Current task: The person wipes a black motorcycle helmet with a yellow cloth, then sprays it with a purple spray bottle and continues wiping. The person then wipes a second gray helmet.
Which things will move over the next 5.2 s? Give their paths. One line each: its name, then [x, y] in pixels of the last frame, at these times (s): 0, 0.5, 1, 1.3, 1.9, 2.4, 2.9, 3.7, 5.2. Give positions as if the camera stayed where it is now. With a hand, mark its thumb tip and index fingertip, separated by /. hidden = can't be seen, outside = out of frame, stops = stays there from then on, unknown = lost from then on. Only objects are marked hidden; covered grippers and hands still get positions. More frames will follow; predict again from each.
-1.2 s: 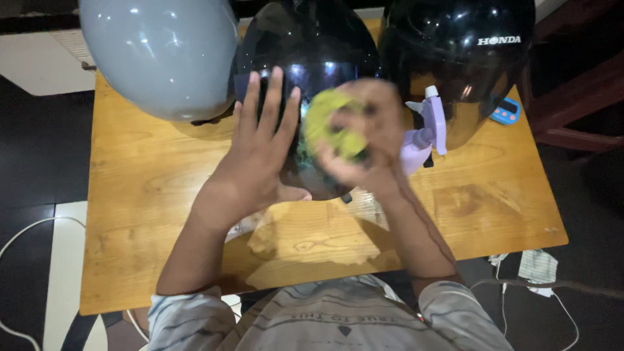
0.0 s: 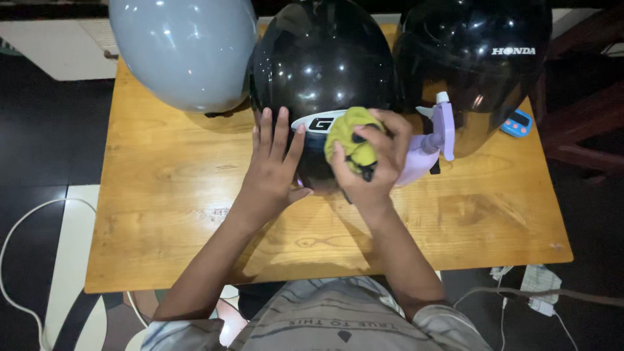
yellow cloth with black trim: [353, 139] [325, 144] [277, 131] [270, 119] [274, 101] [267, 102] [204, 145] [65, 127] [87, 149]
black GM helmet: [325, 90] [322, 84] [323, 86] [324, 85] [332, 75] [329, 68] [326, 72] stops
gray helmet: [184, 45] [184, 45] [184, 45] [184, 45] [184, 45] [184, 45] [184, 45] [184, 45] [177, 63]
left hand: [310, 195]/[303, 126] [310, 194]/[293, 136] [301, 153]/[261, 118] [293, 139]/[251, 98] [297, 123]/[256, 82] [285, 122]/[248, 89] [214, 152]/[177, 119] [99, 131]/[42, 107] [106, 166]/[67, 132]
right hand: [337, 146]/[356, 133] [307, 156]/[323, 132] [320, 152]/[375, 91] [310, 152]/[375, 89] [315, 139]/[379, 75] [307, 135]/[363, 73] [226, 159]/[229, 111] [177, 114]/[201, 64] [158, 171]/[213, 99]

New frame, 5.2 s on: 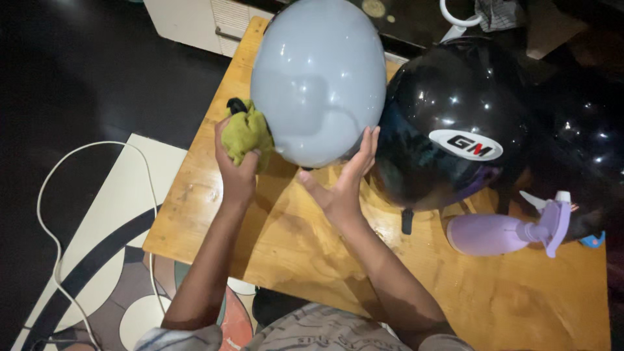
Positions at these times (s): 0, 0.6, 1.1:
yellow cloth with black trim: [246, 135] [220, 176] [243, 203]
gray helmet: [319, 82] [313, 135] [326, 165]
left hand: [254, 153]/[238, 116] [232, 197]/[214, 162] [251, 220]/[240, 184]
right hand: [300, 173]/[370, 129] [337, 204]/[390, 162] [351, 238]/[406, 195]

